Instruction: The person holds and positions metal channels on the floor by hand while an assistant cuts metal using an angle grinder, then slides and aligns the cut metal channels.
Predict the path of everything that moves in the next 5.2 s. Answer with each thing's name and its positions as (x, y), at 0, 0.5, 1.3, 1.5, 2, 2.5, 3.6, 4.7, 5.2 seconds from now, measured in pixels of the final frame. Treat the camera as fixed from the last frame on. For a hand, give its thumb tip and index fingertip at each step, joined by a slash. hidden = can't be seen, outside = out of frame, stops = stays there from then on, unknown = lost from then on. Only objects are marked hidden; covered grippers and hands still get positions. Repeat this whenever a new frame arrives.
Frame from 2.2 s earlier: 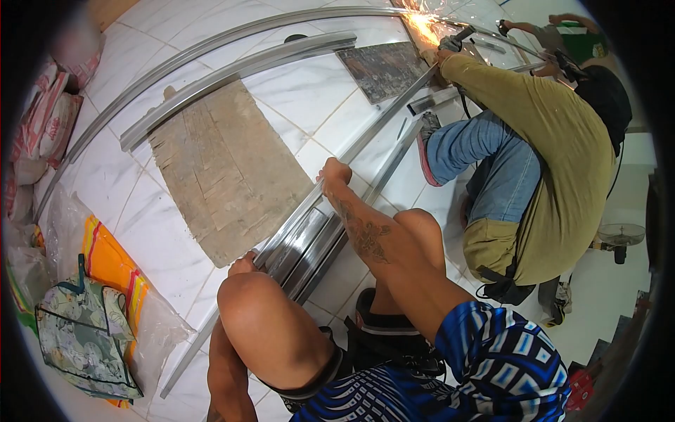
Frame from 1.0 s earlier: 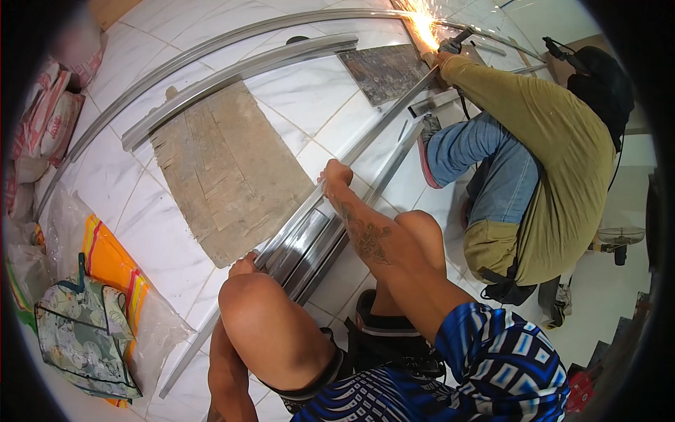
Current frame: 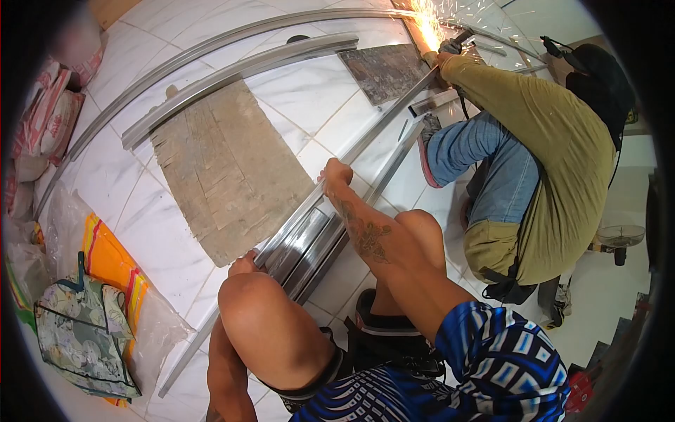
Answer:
left hand: (263, 272)/(253, 257) (263, 272)/(253, 257) (263, 270)/(255, 253) (264, 270)/(255, 252) (264, 270)/(255, 253) (262, 262)/(246, 256) (260, 260)/(240, 248) (264, 268)/(246, 252) (263, 269)/(246, 252)

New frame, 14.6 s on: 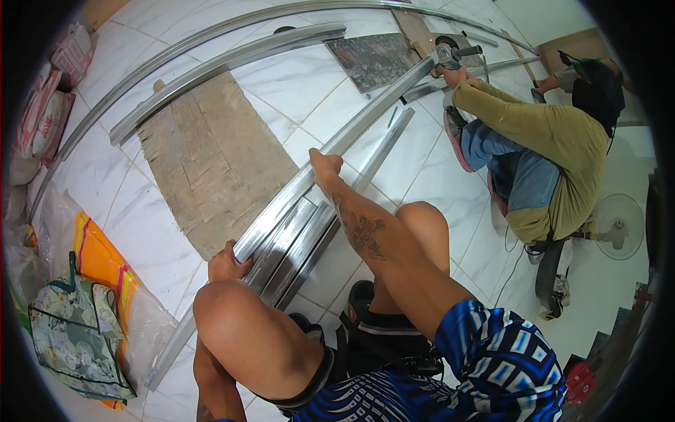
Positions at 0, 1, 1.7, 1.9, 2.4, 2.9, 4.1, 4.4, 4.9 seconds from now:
right hand: (312, 153)/(329, 164) (313, 154)/(327, 164) (312, 152)/(328, 163) (312, 153)/(327, 163) (313, 152)/(329, 163) (312, 154)/(333, 163) (319, 157)/(319, 162) stops

